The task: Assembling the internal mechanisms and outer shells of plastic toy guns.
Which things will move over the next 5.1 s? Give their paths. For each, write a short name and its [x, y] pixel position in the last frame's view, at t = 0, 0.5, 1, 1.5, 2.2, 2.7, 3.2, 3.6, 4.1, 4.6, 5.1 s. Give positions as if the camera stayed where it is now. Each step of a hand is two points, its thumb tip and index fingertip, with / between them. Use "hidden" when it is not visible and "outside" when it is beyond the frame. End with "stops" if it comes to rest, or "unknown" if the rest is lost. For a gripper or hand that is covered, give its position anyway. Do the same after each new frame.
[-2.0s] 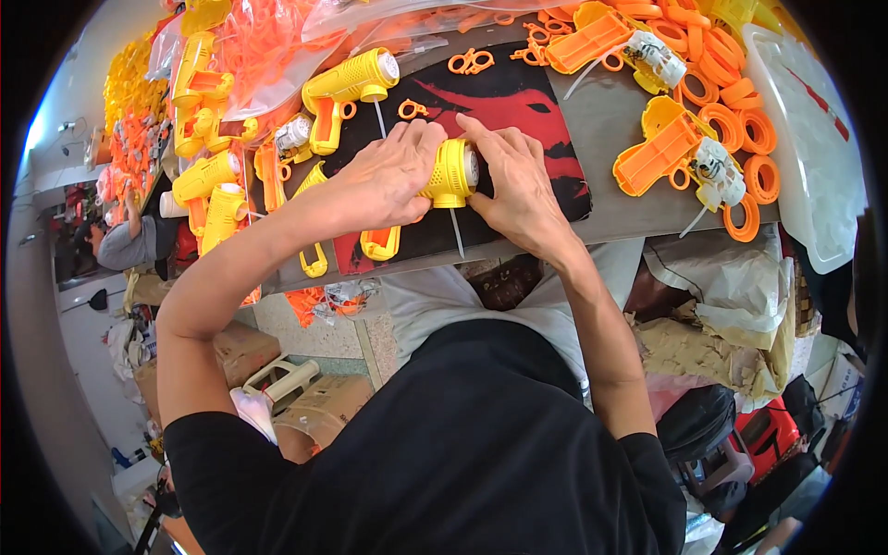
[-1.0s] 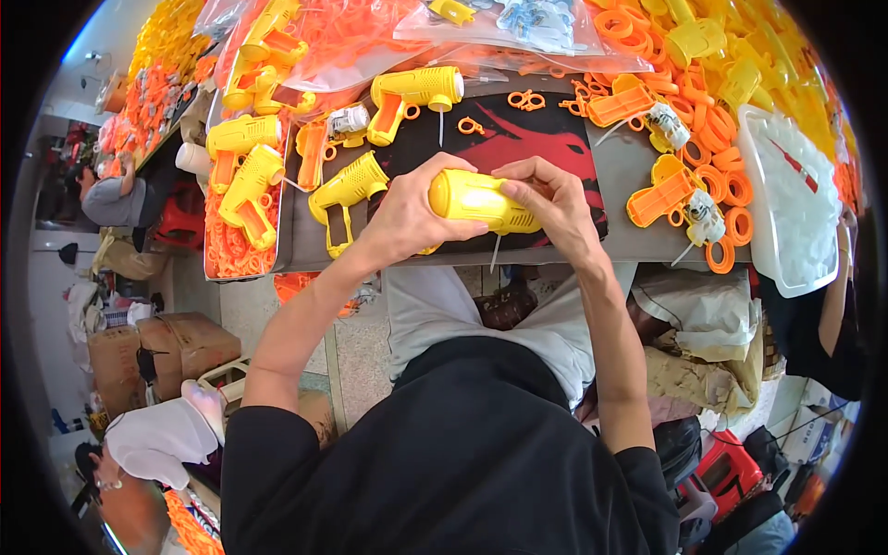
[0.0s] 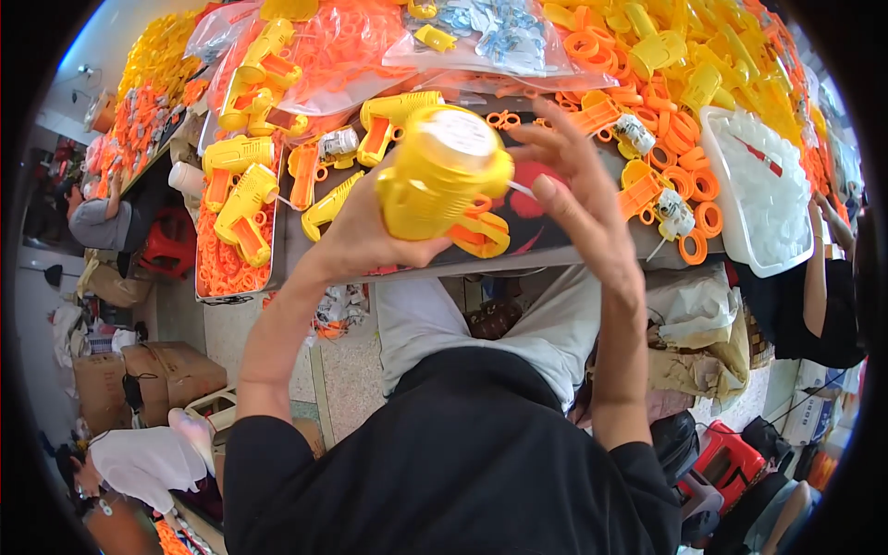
assembled yellow toy gun: [438, 180] [409, 181] [422, 201] [442, 178] [465, 175] [431, 156] [397, 140] [314, 148] [322, 152] [331, 156] [331, 156]
open toy gun half with orange grip and white motor: [318, 158] [318, 158] [318, 158] [318, 158] [318, 158] [341, 153] [325, 139] [292, 105] [418, 168] [480, 189] [470, 171]
left hand: [447, 245]/[450, 168] [424, 227]/[420, 142] [414, 188]/[395, 133] [436, 209]/[419, 138] [329, 193]/[324, 169] [333, 183]/[336, 127] [329, 160]/[329, 106] [292, 140]/[299, 75] [379, 201]/[417, 133] [440, 226]/[487, 164] [412, 253]/[436, 235]
right hand: [502, 217]/[516, 129] [489, 225]/[485, 186] [500, 226]/[494, 189] [493, 229]/[503, 189] [537, 195]/[514, 195] [502, 170]/[484, 174] [456, 145]/[448, 151] [328, 161]/[344, 153] [457, 272]/[454, 251] [774, 228]/[776, 228] [736, 223]/[727, 212]

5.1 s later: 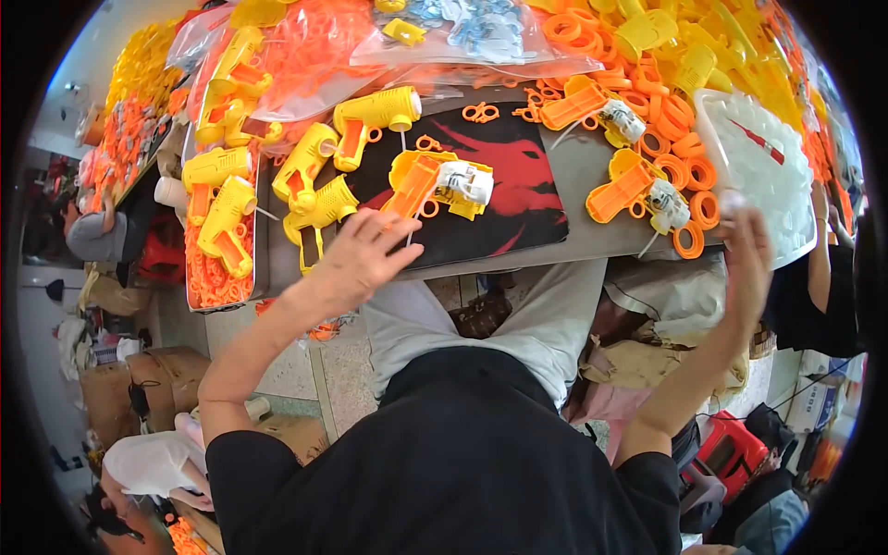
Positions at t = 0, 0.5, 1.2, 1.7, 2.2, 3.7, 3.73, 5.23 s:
small translucent plastic cap: [731, 204] [483, 199] [503, 200] [499, 204] [468, 231] [463, 211] [463, 211] [459, 200]
left hand: [388, 260]/[411, 241] [435, 249]/[442, 241] [475, 204]/[473, 198] [481, 209]/[479, 202] [471, 251]/[467, 220] [443, 231]/[448, 204] [443, 230]/[447, 205] [421, 179]/[417, 150]
right hand: [732, 214]/[723, 201] [484, 203]/[485, 192] [520, 193]/[500, 176] [514, 202]/[498, 181] [479, 243]/[482, 223] [468, 168]/[473, 143] [467, 168]/[472, 144] [474, 161]/[478, 135]

